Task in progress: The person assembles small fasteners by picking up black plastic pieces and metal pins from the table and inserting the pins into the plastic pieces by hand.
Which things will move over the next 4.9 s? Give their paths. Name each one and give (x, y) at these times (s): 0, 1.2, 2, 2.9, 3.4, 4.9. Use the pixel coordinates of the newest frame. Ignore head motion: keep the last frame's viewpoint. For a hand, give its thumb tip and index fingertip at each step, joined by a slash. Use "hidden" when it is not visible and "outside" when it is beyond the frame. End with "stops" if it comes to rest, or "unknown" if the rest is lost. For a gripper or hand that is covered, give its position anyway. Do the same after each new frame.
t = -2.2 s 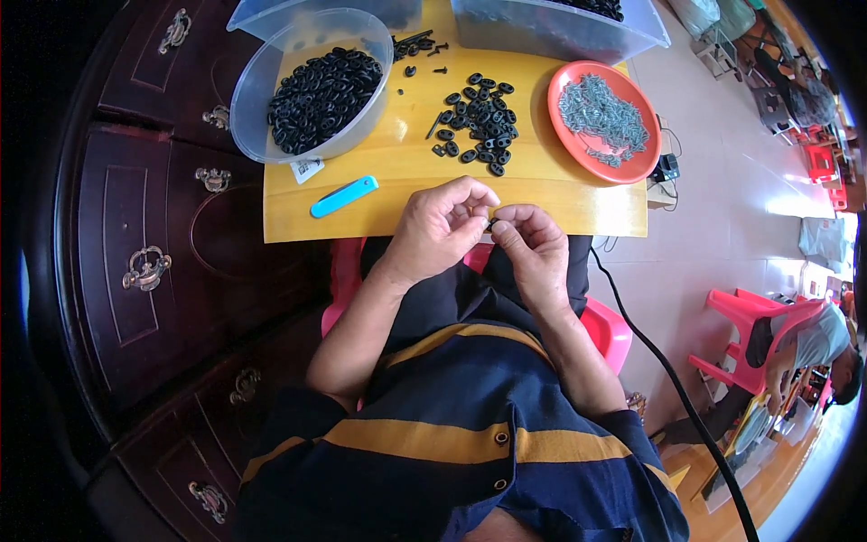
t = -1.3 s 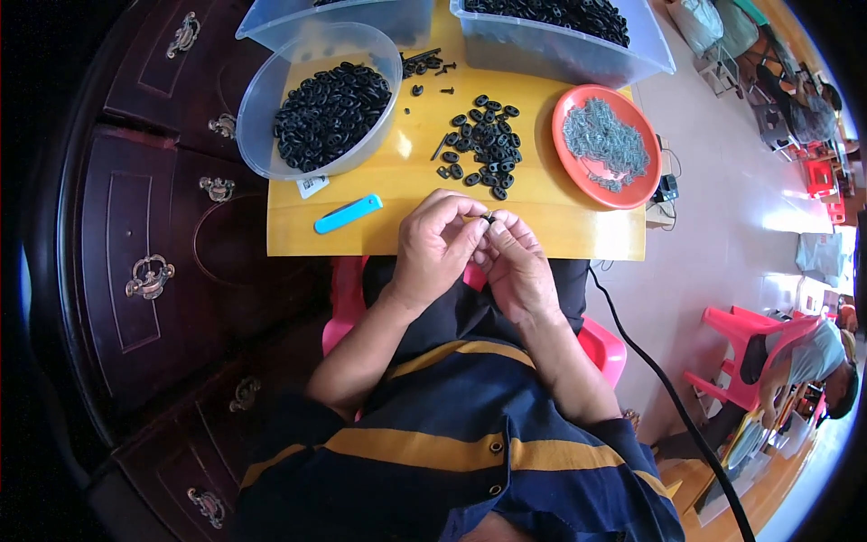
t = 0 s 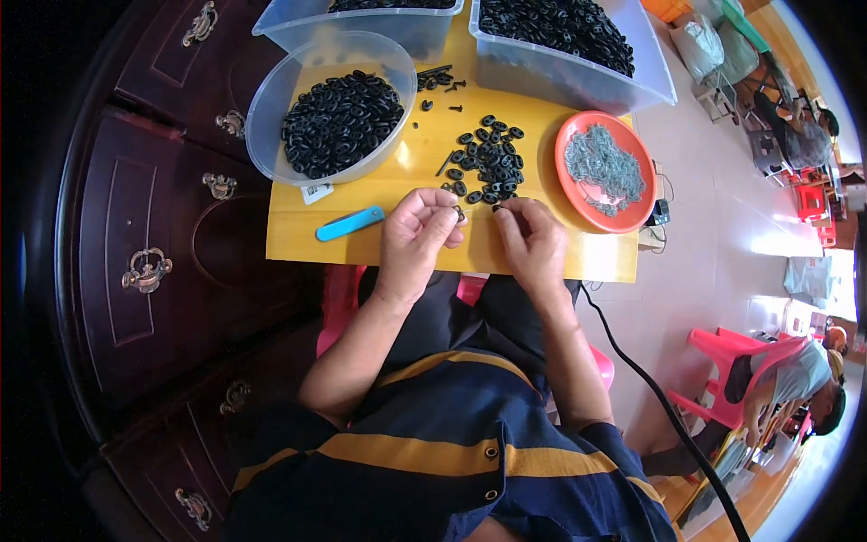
black oval plastic shell: (497, 207) (484, 231) stops
small black plastic insert: (459, 214) (470, 228) stops
left hand: (452, 211)/(454, 204) (462, 225)/(466, 216) (467, 230)/(468, 223) (469, 231)/(471, 222) stops
right hand: (502, 214)/(505, 208) (488, 235)/(483, 226) (494, 234)/(496, 222) (500, 230)/(495, 210) (496, 232)/(492, 219) (497, 232)/(487, 218)

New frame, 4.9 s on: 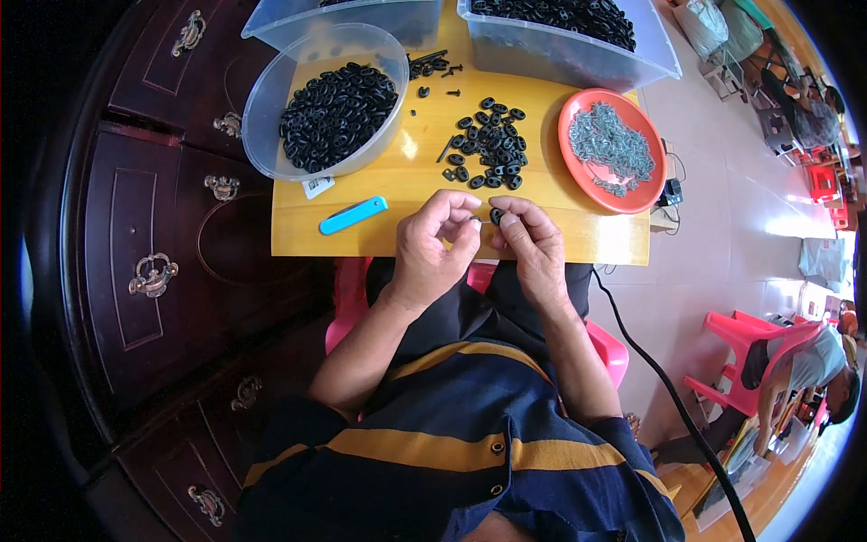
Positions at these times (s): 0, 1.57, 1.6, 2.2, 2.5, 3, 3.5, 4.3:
black oval plastic shell: (496, 217) (490, 217) (490, 217) (492, 218) (497, 215) (525, 201) (526, 208) (534, 206)
small black plastic insert: (477, 221) (480, 217) (480, 217) (481, 217) (479, 217) (476, 217) (467, 211) (454, 202)
left hand: (473, 223)/(472, 206) (478, 222)/(476, 203) (478, 223)/(477, 203) (479, 223)/(477, 205) (476, 221)/(474, 203) (472, 222)/(470, 203) (460, 202)/(451, 189) (437, 147)/(427, 146)
right hand: (503, 217)/(492, 203) (499, 223)/(499, 213) (498, 223)/(499, 213) (503, 221)/(502, 214) (507, 220)/(506, 211) (529, 210)/(530, 201) (538, 210)/(534, 200) (548, 209)/(536, 201)

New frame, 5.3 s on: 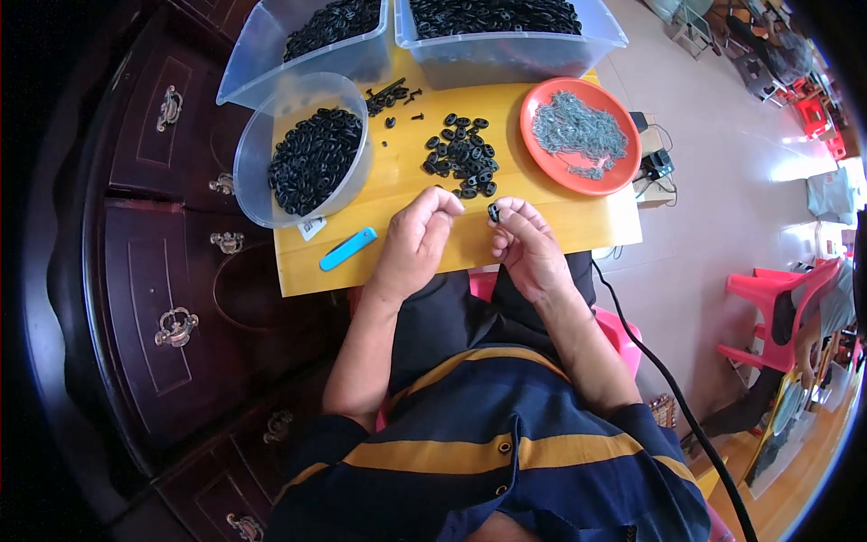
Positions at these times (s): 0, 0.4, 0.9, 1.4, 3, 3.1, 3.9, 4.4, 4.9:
left hand: (446, 214)/(455, 214) (454, 215)/(468, 213) (462, 215)/(463, 210) (466, 218)/(465, 214) (465, 218)/(466, 212) (467, 219)/(467, 214) (465, 222)/(466, 218) (427, 199)/(428, 195) (429, 202)/(425, 185)

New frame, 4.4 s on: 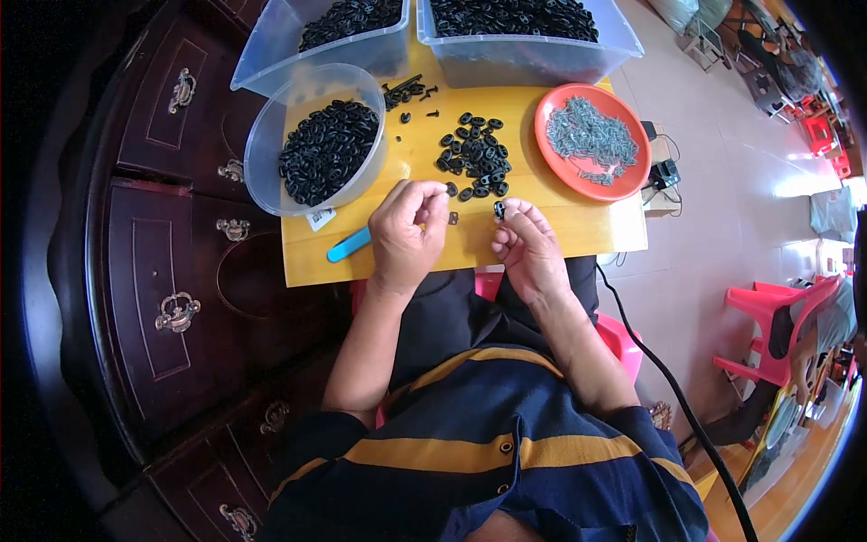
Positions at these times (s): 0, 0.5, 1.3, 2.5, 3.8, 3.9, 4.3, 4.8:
small black plastic insert: (454, 218) (454, 218) (454, 218) (454, 218) (454, 213) (455, 213) (468, 217) (487, 221)
left hand: (440, 196)/(441, 191) (440, 199)/(438, 182) (488, 226)/(475, 187) (445, 207)/(437, 178) (455, 220)/(452, 209) (457, 221)/(451, 212) (472, 223)/(467, 218) (480, 224)/(483, 214)
right hand: (512, 209)/(507, 204) (516, 208)/(513, 204) (504, 217)/(503, 210) (523, 214)/(524, 206) (513, 220)/(509, 223) (513, 218)/(509, 223) (511, 217)/(507, 222) (504, 220)/(499, 224)

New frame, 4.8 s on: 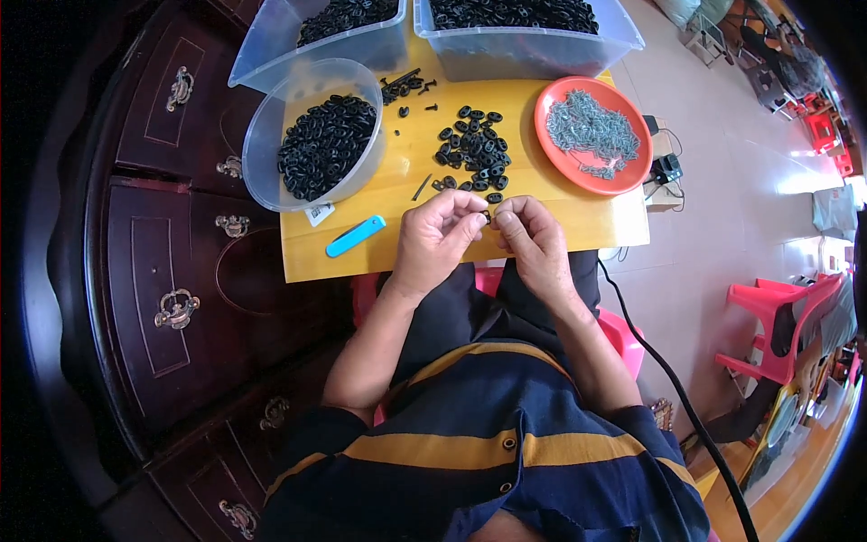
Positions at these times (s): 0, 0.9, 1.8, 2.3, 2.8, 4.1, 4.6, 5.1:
small black plastic insert: (486, 215) (488, 219) (462, 202) (461, 201) (465, 202) stops
left hand: (479, 218)/(482, 208) (480, 219)/(484, 210) (458, 202)/(457, 189) (456, 202)/(455, 190) (460, 205)/(460, 191) (465, 208)/(464, 198) unknown
right hand: (504, 214)/(498, 219) (501, 216)/(496, 221) (509, 198)/(505, 191) (500, 203)/(502, 195) (495, 205)/(499, 203) (495, 209)/(494, 196) stops

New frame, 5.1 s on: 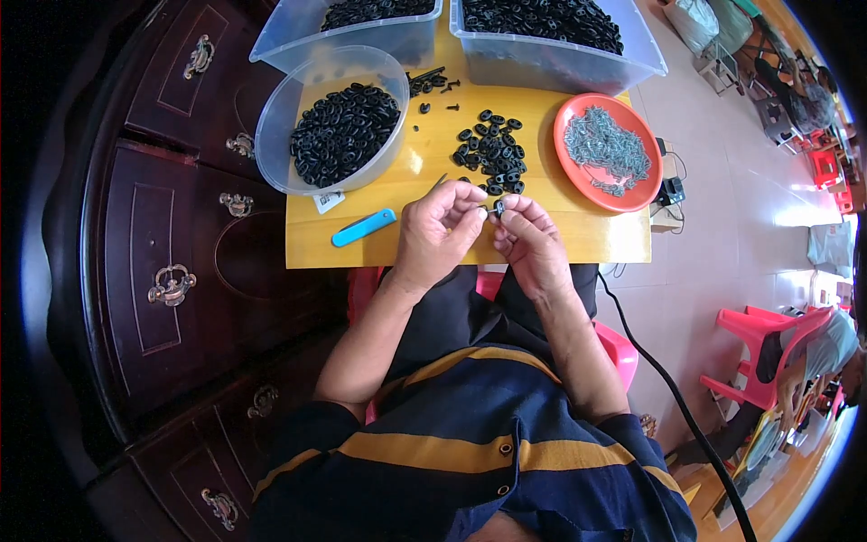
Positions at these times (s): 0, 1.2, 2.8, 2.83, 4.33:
black oval plastic shell: (499, 207) (493, 211) (497, 208) (498, 208) (492, 226)
left hand: (481, 212)/(482, 199) (479, 206)/(483, 190) (482, 213)/(484, 197) (482, 213)/(484, 197) (490, 239)/(497, 219)
right hand: (510, 213)/(506, 202) (497, 219)/(493, 203) (508, 212)/(506, 205) (508, 212)/(506, 205) (506, 225)/(509, 223)

